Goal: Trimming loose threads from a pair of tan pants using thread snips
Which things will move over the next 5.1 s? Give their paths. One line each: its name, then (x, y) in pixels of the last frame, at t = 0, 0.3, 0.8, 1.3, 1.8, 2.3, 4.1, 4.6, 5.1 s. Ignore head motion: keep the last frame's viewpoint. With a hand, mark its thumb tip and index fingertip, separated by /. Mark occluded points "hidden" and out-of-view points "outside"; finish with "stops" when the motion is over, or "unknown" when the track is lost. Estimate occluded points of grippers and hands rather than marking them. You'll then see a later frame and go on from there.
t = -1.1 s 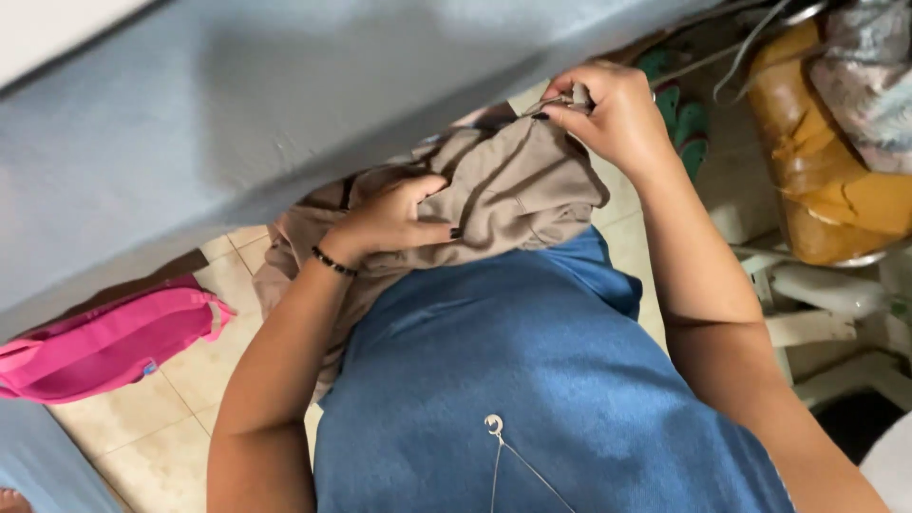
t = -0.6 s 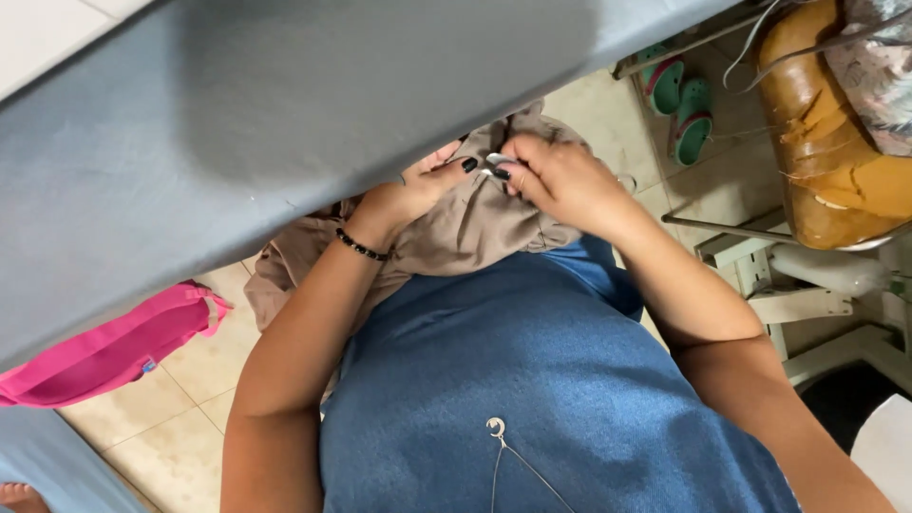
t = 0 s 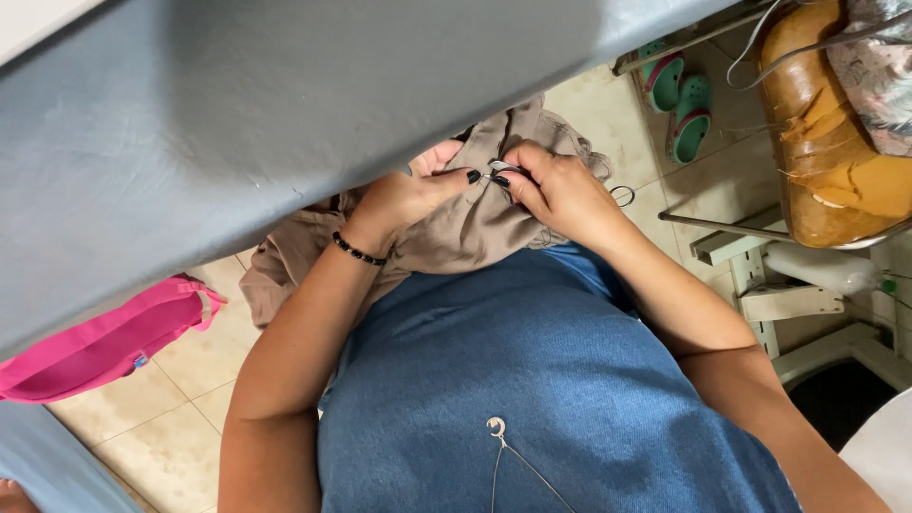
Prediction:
tan pants: (453, 228) (453, 231) (453, 233) (454, 235) (459, 233) (458, 230) (320, 211) (331, 213) (463, 251)
silver metal scissors: (513, 170) (512, 171) (516, 174) (514, 180) (543, 159) (533, 173) hidden (526, 102) (550, 154)
left hand: (491, 171)/(488, 147) (489, 180)/(493, 145) (491, 189)/(494, 148) (496, 193)/(487, 156) (479, 188)/(476, 170) (490, 166)/(472, 130) (513, 143)/(507, 114) (511, 148)/(500, 114) (498, 149)/(506, 155)
right hand: (502, 176)/(507, 175) (499, 178)/(505, 176) (502, 190)/(509, 159) (495, 186)/(507, 177) (505, 190)/(518, 150) (538, 175)/(525, 171) unknown

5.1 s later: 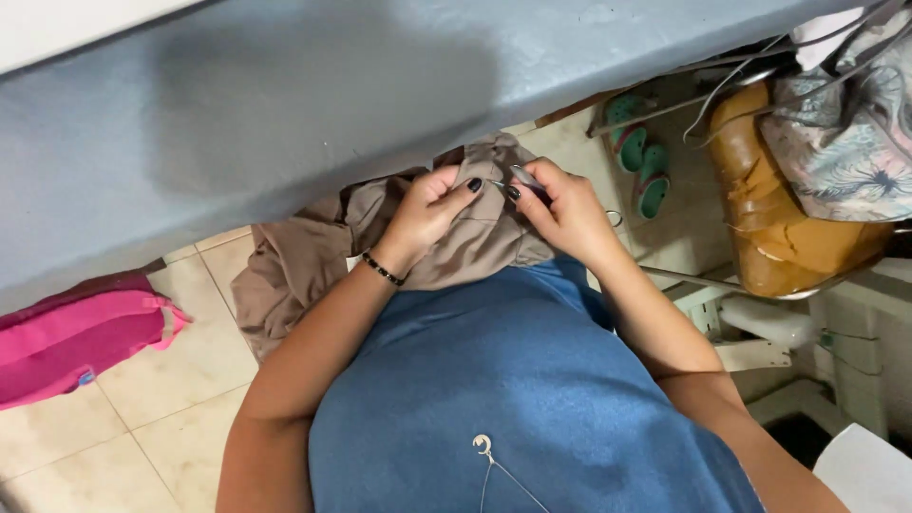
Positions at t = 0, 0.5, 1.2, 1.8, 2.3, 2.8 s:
tan pants: (456, 249) (456, 253) (402, 205) (166, 453) outside outside
silver metal scissors: (530, 184) (523, 190) (615, 209) outside outside outside
left hand: (486, 175)/(492, 180) (479, 187)/(484, 198) (496, 244)/(476, 214) unknown
right hand: (517, 189)/(516, 186) (509, 199)/(510, 192) (617, 210)/(595, 202) outside unknown

